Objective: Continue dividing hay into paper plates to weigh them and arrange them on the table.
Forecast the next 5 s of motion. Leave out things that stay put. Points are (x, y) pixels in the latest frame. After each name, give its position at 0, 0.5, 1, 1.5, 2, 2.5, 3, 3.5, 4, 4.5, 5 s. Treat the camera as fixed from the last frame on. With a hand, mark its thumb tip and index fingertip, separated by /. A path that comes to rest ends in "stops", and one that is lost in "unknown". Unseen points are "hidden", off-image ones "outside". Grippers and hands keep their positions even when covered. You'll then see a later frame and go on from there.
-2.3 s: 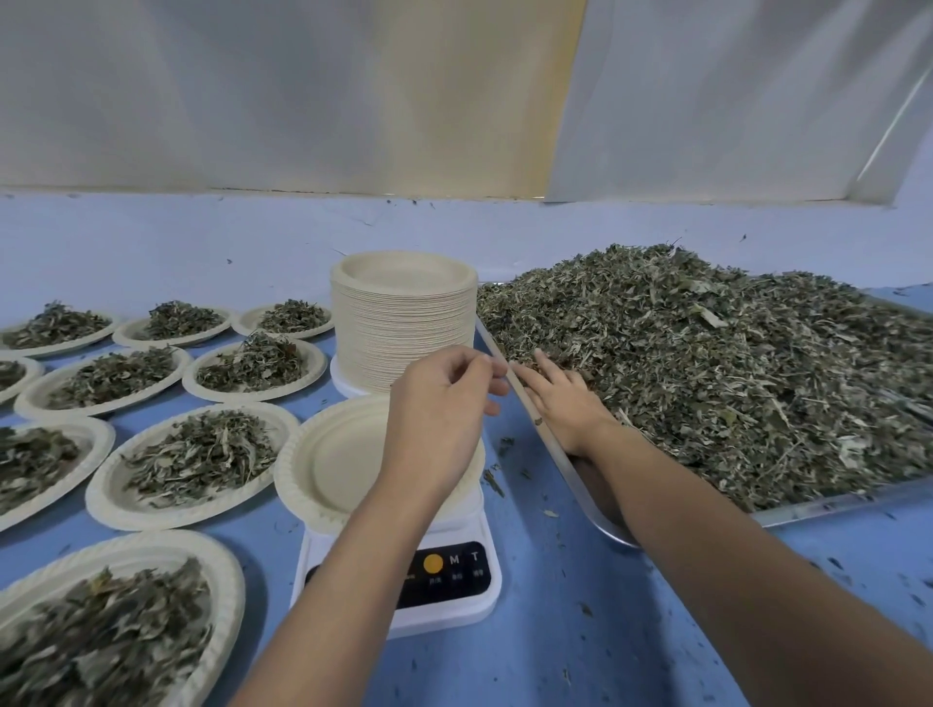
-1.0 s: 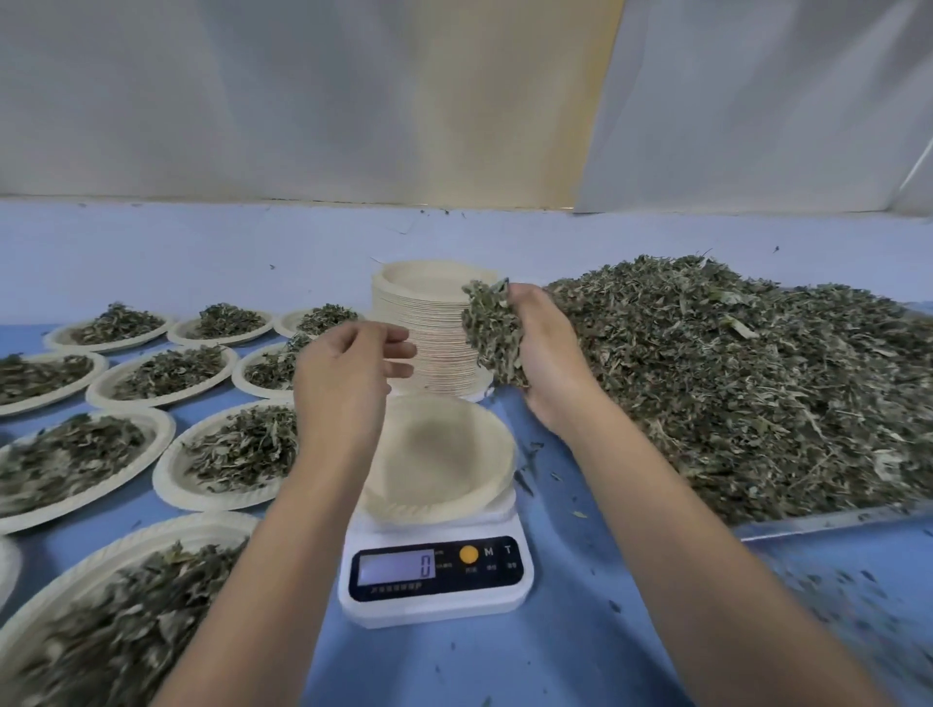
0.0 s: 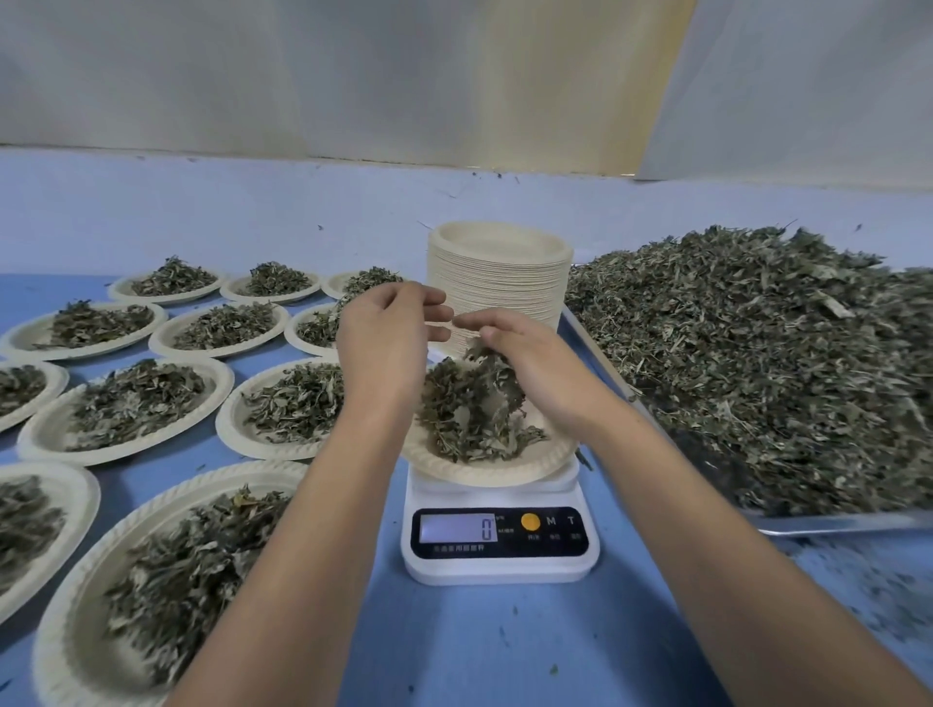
left hand: (410, 290)/(443, 296) (407, 298)/(440, 305) (407, 298)/(439, 303) (407, 297)/(440, 303) (408, 299)/(440, 305) (406, 302)/(438, 308) stops
right hand: (483, 325)/(450, 319) (522, 285)/(493, 272) (517, 308)/(476, 291) (499, 326)/(472, 295) (501, 308)/(482, 287) (508, 331)/(480, 287) (506, 326)/(482, 286) (506, 321)/(484, 279) (495, 319)/(481, 286) (484, 313)/(481, 280) (499, 327)/(480, 291)

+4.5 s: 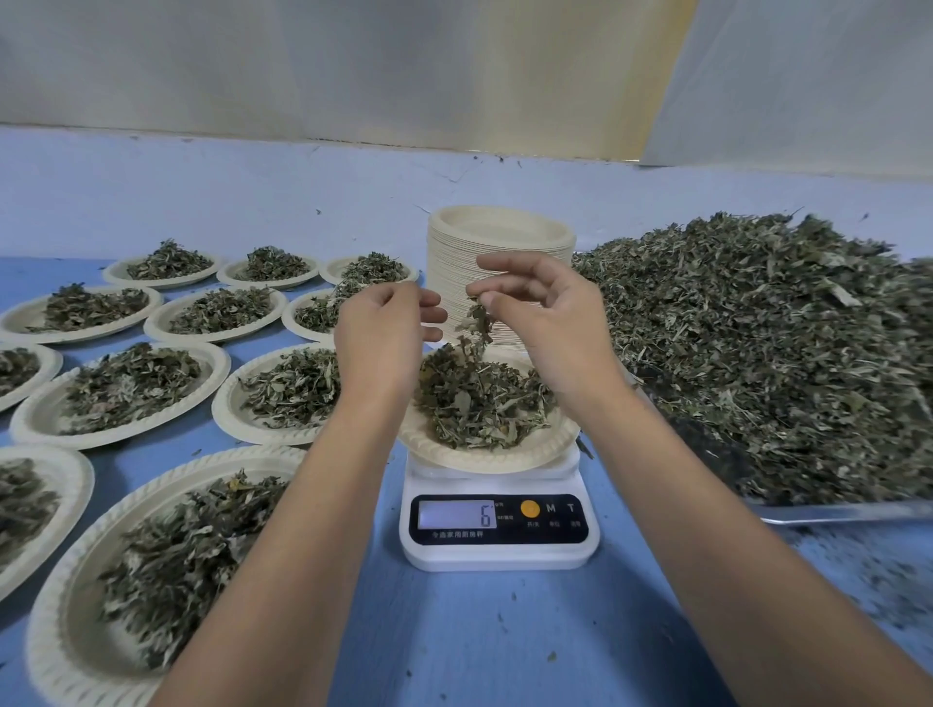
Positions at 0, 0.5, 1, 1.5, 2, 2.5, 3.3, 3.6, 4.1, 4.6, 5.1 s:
small pinch of hay: hidden hidden hidden hidden hidden hidden hidden (640, 375) (646, 349) (499, 293) (461, 333)
left hand: (408, 290)/(437, 299) (408, 290)/(442, 298) (412, 290)/(443, 299) (421, 293)/(454, 300) (424, 291)/(455, 301) (552, 285)/(588, 294) (582, 298)/(617, 307) (569, 292)/(605, 300) (521, 283)/(556, 285) (409, 282)/(441, 283) (401, 275)/(434, 278)
right hand: (486, 298)/(482, 264) (500, 313)/(481, 275) (499, 313)/(483, 288) (508, 313)/(482, 295) (483, 303)/(480, 303) (604, 316)/(590, 332) (630, 374)/(643, 362) (641, 385)/(627, 382) (667, 340)/(648, 334) (506, 288)/(496, 270) (465, 328)/(463, 317)

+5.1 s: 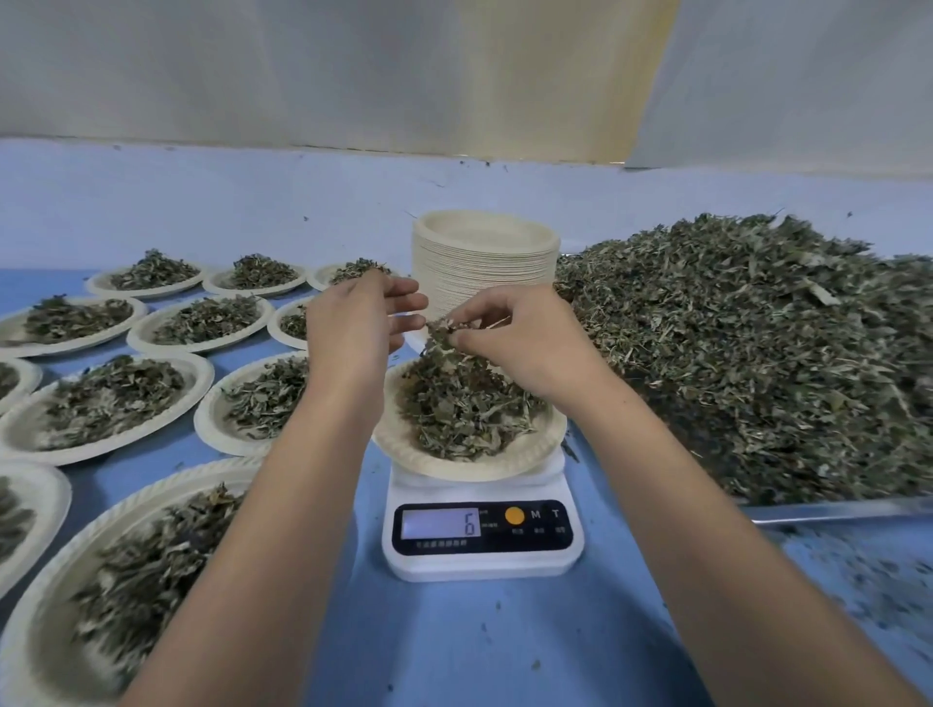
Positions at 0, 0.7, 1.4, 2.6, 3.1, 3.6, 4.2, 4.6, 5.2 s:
paper plate: (469, 418) (469, 418) (469, 418) (469, 418) (469, 418) (469, 418) (469, 418) (465, 404) (296, 345)
handful of hay: (466, 408) (466, 408) (466, 408) (466, 408) (466, 408) (466, 408) (466, 408) (468, 392) (301, 334)
small pinch of hay: (443, 340) (472, 326) (467, 291) (662, 338) hidden hidden hidden hidden hidden
left hand: (382, 282)/(414, 285) (385, 287)/(419, 285) (388, 287)/(421, 287) (616, 300)/(659, 312) (612, 308)/(654, 318) (417, 293)/(438, 291) (378, 333)/(379, 309) (378, 378)/(376, 331) (216, 350)/(194, 302)
right hand: (447, 334)/(445, 323) (466, 299)/(460, 291) (464, 281)/(459, 284) (660, 339)/(651, 330) (638, 342)/(616, 324) (548, 333)/(536, 306) (545, 338)/(521, 321) (544, 335)/(524, 309) (401, 313)/(389, 314)

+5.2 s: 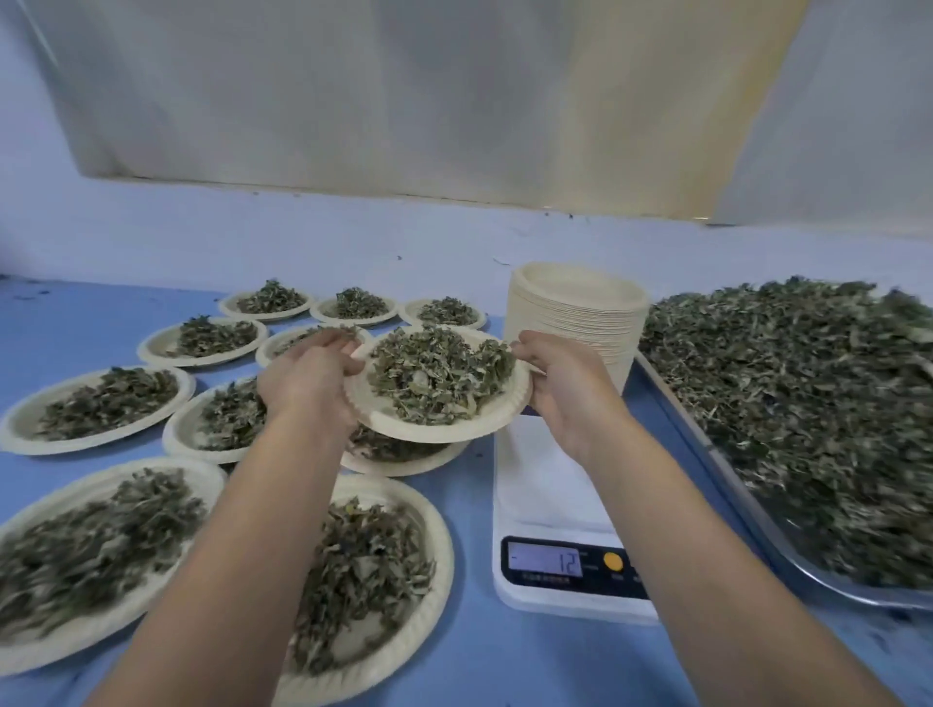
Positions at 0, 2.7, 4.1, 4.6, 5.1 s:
paper plate: (437, 385) (23, 467) hidden hidden hidden
paper plate: hidden (595, 283) (540, 314) (564, 416) (566, 455)
handful of hay: (437, 375) (17, 462) hidden hidden hidden
left hand: (356, 379)/(337, 336) (469, 303)/(505, 288) (470, 329)/(474, 321) (481, 359)/(480, 391) (486, 386)/(483, 425)
right hand: (513, 361)/(503, 360) (530, 276)/(519, 266) (514, 382)/(512, 357) (636, 380)/(620, 375) (632, 422)/(636, 426)

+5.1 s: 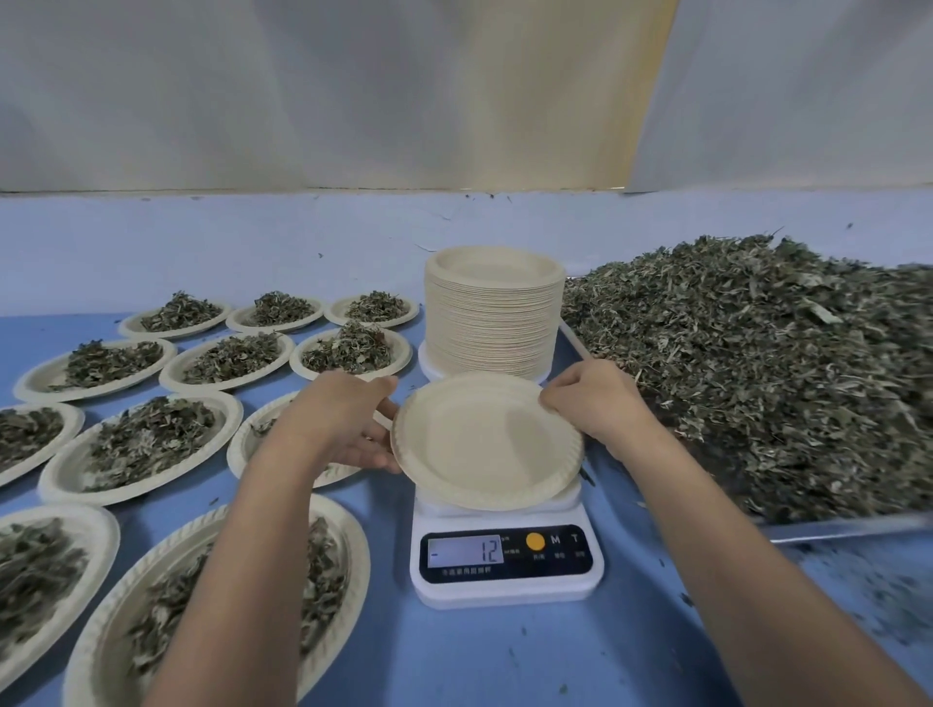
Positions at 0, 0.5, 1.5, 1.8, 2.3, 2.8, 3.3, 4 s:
handful of hay: hidden hidden hidden (637, 368) (638, 369) (660, 329) (473, 373) (466, 382)
left hand: (395, 380)/(397, 420) (437, 348)/(444, 371) (534, 363)/(554, 386) (536, 369)/(554, 392) (538, 377)/(553, 402) (489, 358)/(520, 361) (418, 293)/(440, 300) (421, 353)/(412, 339)
right hand: (550, 396)/(558, 400) (626, 350)/(619, 348) (616, 362)/(632, 340) (617, 382)/(625, 366) (642, 372)/(637, 360) (681, 295)/(669, 286) (462, 343)/(451, 336) (465, 366)/(462, 328)

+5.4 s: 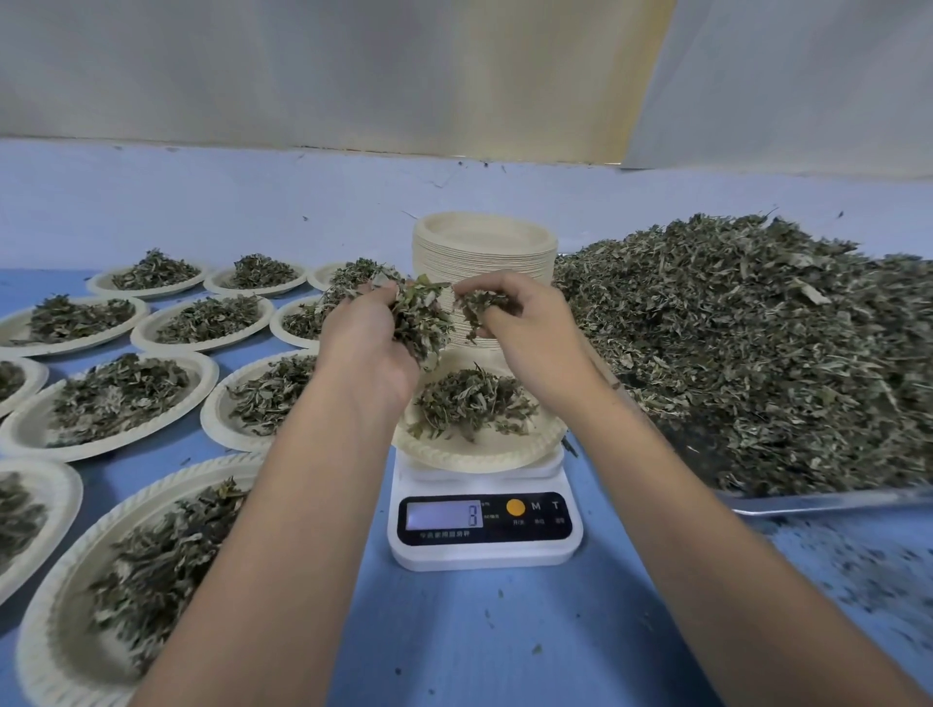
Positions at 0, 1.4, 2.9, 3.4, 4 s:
left hand: (396, 289)/(406, 279) (405, 304)/(411, 291) (423, 285)/(433, 280) (426, 294)/(439, 285) (399, 293)/(412, 289)
right hand: (488, 310)/(454, 283) (472, 319)/(462, 303) (420, 320)/(428, 289) (452, 319)/(450, 304) (480, 303)/(475, 288)

